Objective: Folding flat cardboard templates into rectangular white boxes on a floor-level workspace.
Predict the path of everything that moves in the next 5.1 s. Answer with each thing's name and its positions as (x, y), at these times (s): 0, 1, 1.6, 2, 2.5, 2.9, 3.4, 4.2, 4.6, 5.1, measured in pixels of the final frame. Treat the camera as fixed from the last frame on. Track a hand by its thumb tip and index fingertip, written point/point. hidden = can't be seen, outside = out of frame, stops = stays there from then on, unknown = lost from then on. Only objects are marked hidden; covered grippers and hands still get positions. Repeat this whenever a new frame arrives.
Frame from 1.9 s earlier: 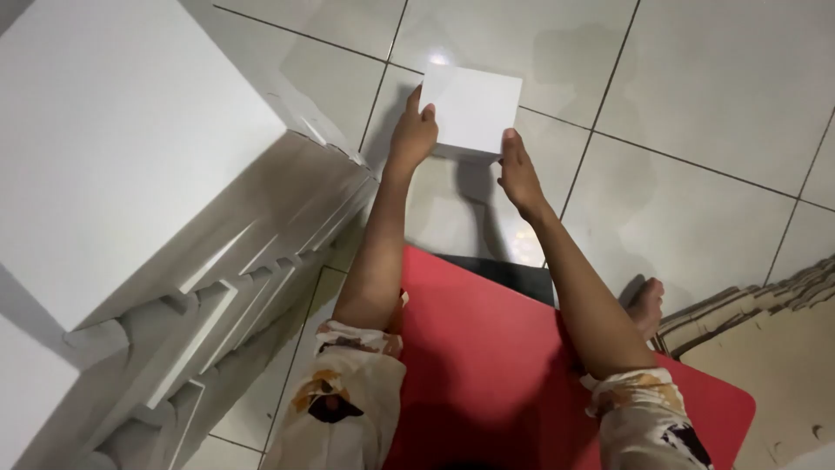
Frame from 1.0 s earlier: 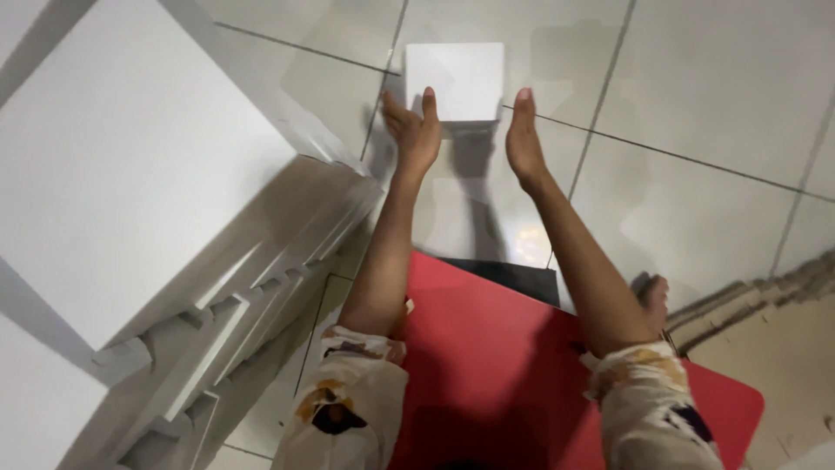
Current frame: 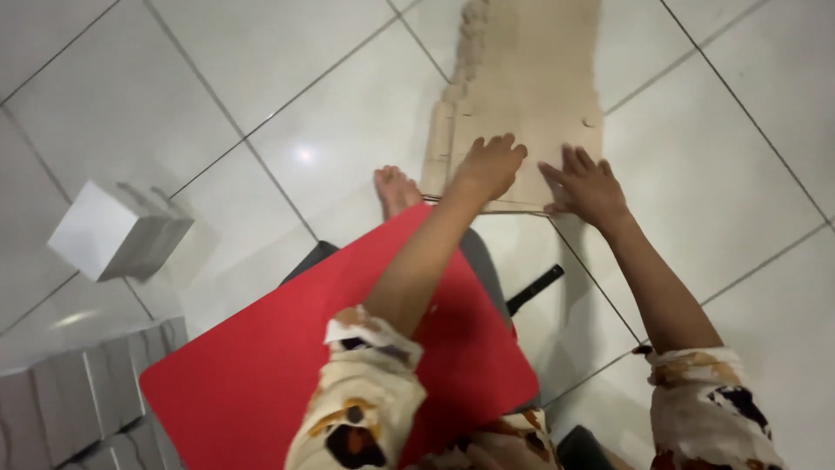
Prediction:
brown and white scalloped cardboard box template: (532, 91) (535, 92) (534, 96) (534, 97) (536, 84) (543, 67) (483, 122) (297, 374) (301, 370) (315, 389)
left hand: (508, 172)/(523, 153) (494, 186)/(493, 182) (497, 187)/(498, 182) (498, 186)/(499, 181) (505, 136)/(524, 123) (501, 205)/(504, 175) (370, 170)/(378, 178) outside/(300, 458) outside/(330, 450) outside
right hand: (544, 208)/(538, 167) (562, 179)/(557, 179) (564, 182)/(559, 183) (564, 182)/(559, 183) (560, 159)/(560, 160) (629, 98)/(620, 98) (582, 220)/(550, 216) (387, 448)/(374, 411) (378, 438)/(375, 393) (434, 468)/(392, 447)

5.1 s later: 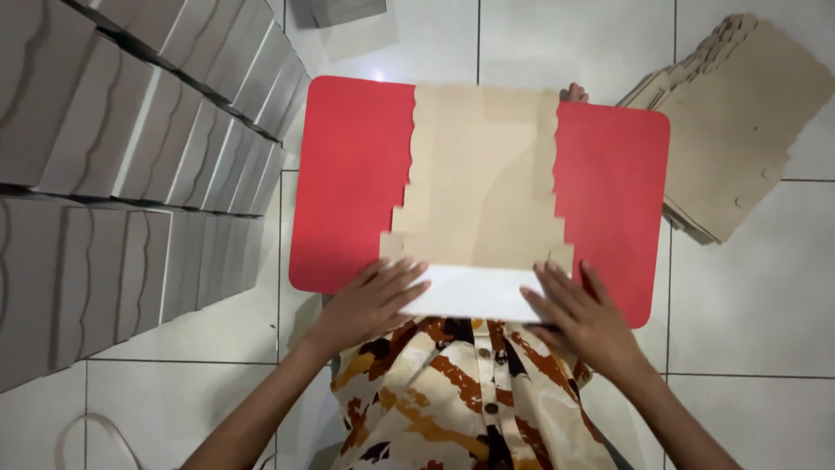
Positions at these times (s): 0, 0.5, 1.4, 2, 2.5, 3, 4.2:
brown and white scalloped cardboard box template: (480, 202) (485, 208) (483, 201) (484, 211) (488, 206) (497, 211) (497, 209)
left hand: (414, 320)/(428, 282) (420, 239)/(385, 193) (476, 224)/(468, 179) (460, 183)/(450, 140) (436, 178)/(431, 135) (494, 137)/(499, 133) (556, 247)/(537, 253)
right hand: (529, 334)/(519, 291) (555, 236)/(591, 199) (467, 156)/(501, 111) (513, 184)/(524, 149) (541, 185)/(551, 151) (601, 180)/(626, 143) (608, 227)/(617, 240)

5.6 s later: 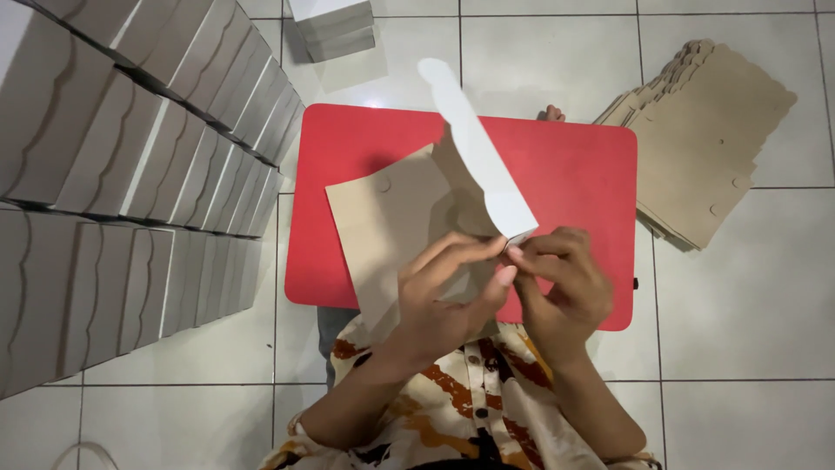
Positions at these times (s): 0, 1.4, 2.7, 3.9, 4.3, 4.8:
brown and white scalloped cardboard box template: (437, 215) (499, 215) (462, 233) (473, 204) (467, 201) (458, 195)
left hand: (514, 263)/(509, 242) (502, 302)/(501, 270) (505, 321)/(532, 276) (452, 334)/(451, 308) (514, 288)/(509, 245) (471, 252)/(481, 219)
right hand: (504, 251)/(511, 257) (537, 284)/(543, 281) (522, 273)/(529, 262) (550, 222)/(609, 170) (543, 228)/(618, 183) (535, 226)/(591, 183)

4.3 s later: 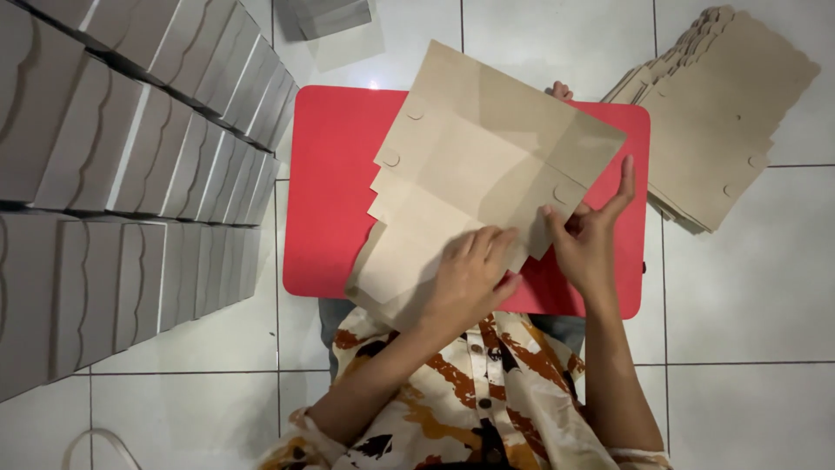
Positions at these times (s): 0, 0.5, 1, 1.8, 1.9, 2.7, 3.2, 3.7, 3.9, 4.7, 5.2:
brown and white scalloped cardboard box template: (470, 187) (461, 181) (416, 208) (407, 186) (408, 186) (412, 190) (407, 190) (418, 182) (419, 180) (397, 180) (397, 181)
left hand: (519, 276)/(514, 232) (474, 241)/(484, 206) (521, 296)/(479, 210) (437, 243)/(458, 228) (442, 243)/(458, 232) (460, 244)/(468, 236) (464, 260)/(473, 238) (445, 250)/(457, 235) (445, 243)/(453, 232) (453, 242)/(447, 228) (462, 242)/(462, 232)
right hand: (550, 215)/(630, 166) (541, 213)/(602, 167) (510, 234)/(507, 217) (499, 242)/(506, 243) (492, 244)/(502, 247) (472, 246)/(480, 253) (466, 242)/(475, 240) (466, 241)/(484, 239) (479, 241)/(488, 241) (473, 238)/(474, 234) (471, 239)/(474, 232)

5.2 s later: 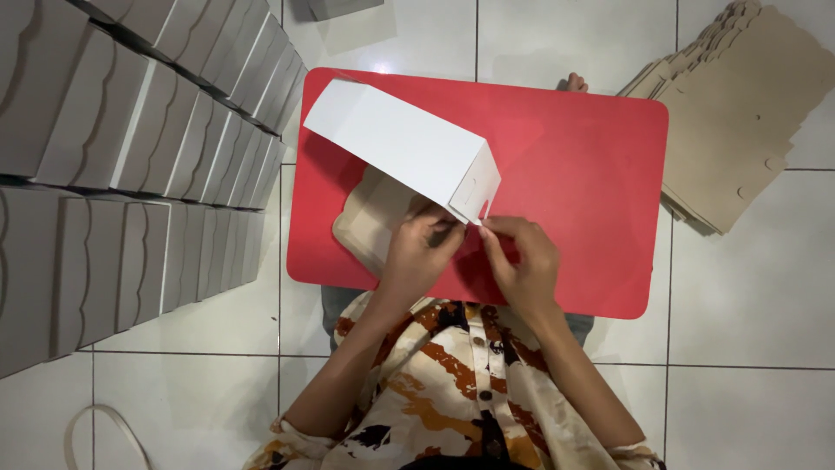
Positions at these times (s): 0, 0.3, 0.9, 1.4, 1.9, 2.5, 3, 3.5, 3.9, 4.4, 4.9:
brown and white scalloped cardboard box template: (407, 167) (407, 166) (452, 169) (489, 207) (487, 208) (471, 212) (467, 224) (461, 213) (462, 223) (453, 225) (452, 217)
left hand: (471, 232)/(471, 222) (475, 243)/(469, 238) (478, 253)/(478, 252) (472, 249)/(475, 243) (471, 161)/(505, 166) (490, 190)/(496, 179) (487, 206)/(497, 214) (463, 199)/(475, 193) (477, 220)/(474, 201) (478, 227)/(472, 211) (418, 203)/(420, 196)
right hand: (480, 230)/(484, 223) (474, 239)/(473, 235) (596, 200)/(563, 140) (540, 206)/(560, 169) (549, 206)/(549, 170) (502, 245)/(521, 184) (482, 297)/(490, 208) (493, 261)/(499, 211) (505, 255)/(513, 220) (526, 224)/(524, 223) (516, 225)/(516, 225)

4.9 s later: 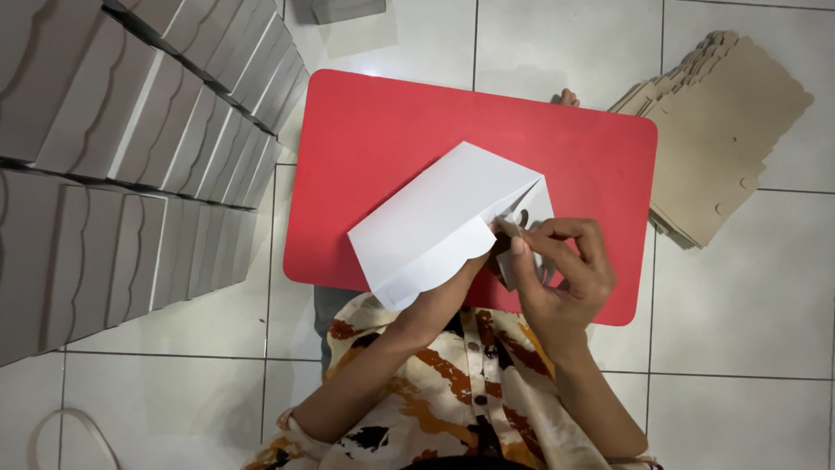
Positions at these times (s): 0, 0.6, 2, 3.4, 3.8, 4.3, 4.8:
brown and white scalloped cardboard box template: (450, 225) (448, 220) (447, 228) (447, 216) (445, 214) stops
left hand: (415, 210)/(416, 204) (410, 205)/(412, 203) (407, 196)/(409, 206) (495, 261)/(481, 240) (495, 241)/(486, 228) (482, 240)/(469, 231) (480, 239)/(461, 208)
right hand: (517, 234)/(517, 234) (515, 233)/(515, 232) (514, 238)/(516, 237) (489, 237)/(517, 196) (495, 244)/(519, 235) (508, 227)/(513, 234) (503, 229)/(509, 236)

